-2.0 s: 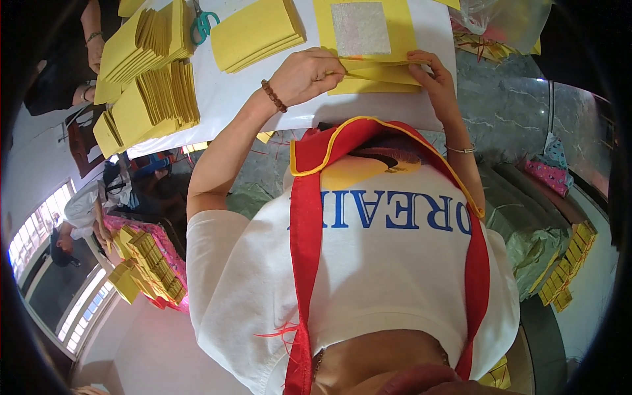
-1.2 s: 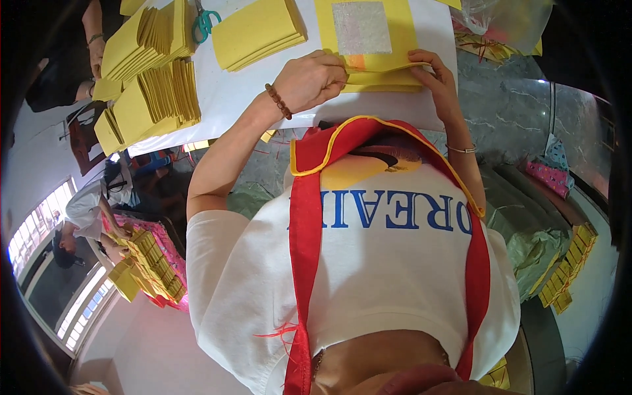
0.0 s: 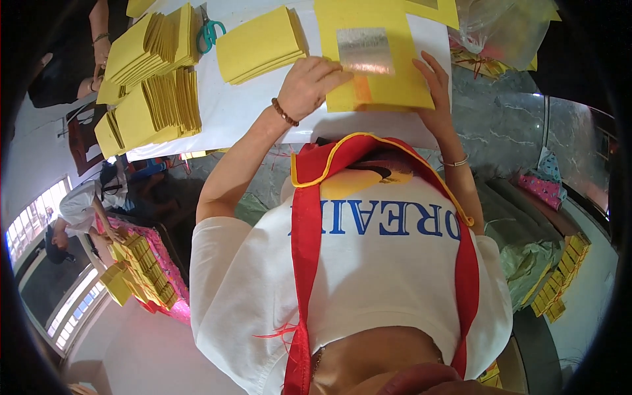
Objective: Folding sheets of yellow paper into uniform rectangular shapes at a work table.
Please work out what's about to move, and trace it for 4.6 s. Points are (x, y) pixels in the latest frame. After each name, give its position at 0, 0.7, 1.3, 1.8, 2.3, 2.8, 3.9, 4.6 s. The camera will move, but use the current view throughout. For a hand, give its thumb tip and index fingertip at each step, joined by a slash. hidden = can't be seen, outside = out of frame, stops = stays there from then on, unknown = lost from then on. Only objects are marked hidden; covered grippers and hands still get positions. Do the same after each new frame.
yellow paper sheets with silver foil square: (373, 63) (374, 63) (367, 58) (367, 57) (369, 55) (368, 55) (254, 41) (262, 45)
left hand: (332, 85)/(348, 74) (338, 78)/(336, 77) (338, 64)/(332, 58) (333, 59)/(322, 38) (381, 85)/(379, 49) (375, 93)/(378, 61) (250, 56)/(260, 33) (281, 65)/(269, 44)
right hand: (408, 90)/(412, 65) (400, 78)/(403, 64) (395, 68)/(400, 53) (394, 67)/(399, 54) (392, 76)/(408, 51) (376, 111)/(386, 79) (440, 74)/(433, 63) (433, 79)/(429, 70)

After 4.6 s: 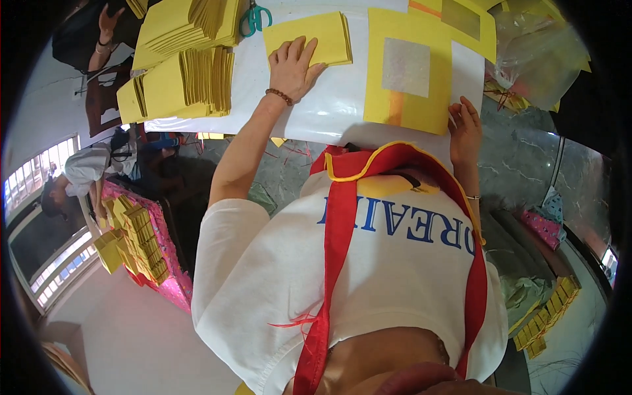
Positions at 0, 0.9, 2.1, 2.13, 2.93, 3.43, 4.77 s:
left hand: (322, 65)/(314, 42) (313, 56)/(310, 37) (381, 106)/(378, 100) (380, 105)/(377, 100) (379, 95)/(376, 97) (377, 104)/(382, 84) (373, 69)/(364, 78)
right hand: (464, 107)/(461, 97) (452, 108)/(451, 98) (458, 107)/(444, 100) (458, 106)/(444, 100) (461, 109)/(446, 101) (436, 113)/(440, 104) (434, 96)/(442, 81)

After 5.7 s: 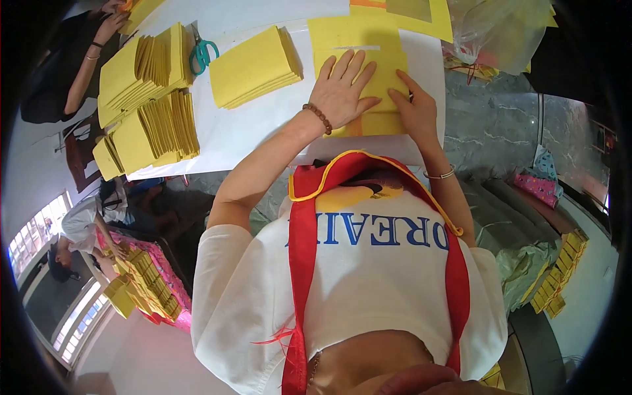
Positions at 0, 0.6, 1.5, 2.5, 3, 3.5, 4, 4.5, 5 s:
yellow paper sheets with silver foil square: (363, 81) (362, 81) (250, 59) (256, 65) stops
left hand: (377, 100)/(372, 64) (372, 115)/(376, 80) (246, 75)/(249, 52) (277, 91)/(280, 67) (281, 89)/(274, 56) (338, 132)/(340, 118) (336, 119)/(334, 116) (335, 107)/(334, 107) (319, 106)/(334, 90)
right hand: (391, 92)/(397, 74) (379, 125)/(386, 96) (418, 99)/(408, 88) (408, 102)/(404, 93) (402, 105)/(402, 92) (414, 99)/(400, 98) (417, 99)/(399, 97) (399, 107)/(399, 96) (404, 113)/(410, 91)

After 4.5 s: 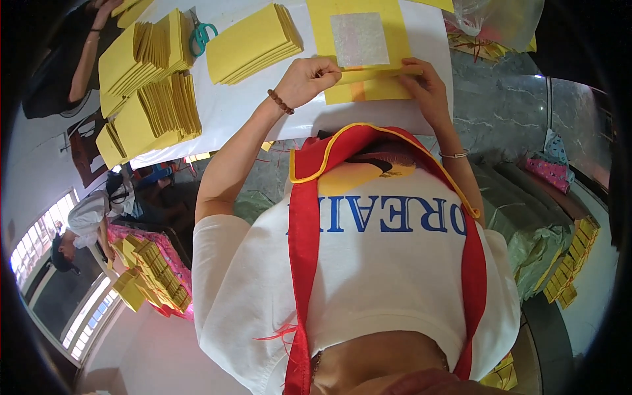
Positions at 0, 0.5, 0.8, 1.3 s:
yellow paper sheets with silver foil square: (362, 38) (367, 52) (368, 85) (368, 64)
left hand: (337, 76)/(336, 77) (320, 76)/(335, 59) (327, 106)/(337, 94) (333, 71)/(327, 69)
right hand: (404, 76)/(403, 65) (409, 81)/(413, 58) (403, 112)/(398, 93) (404, 73)/(404, 56)

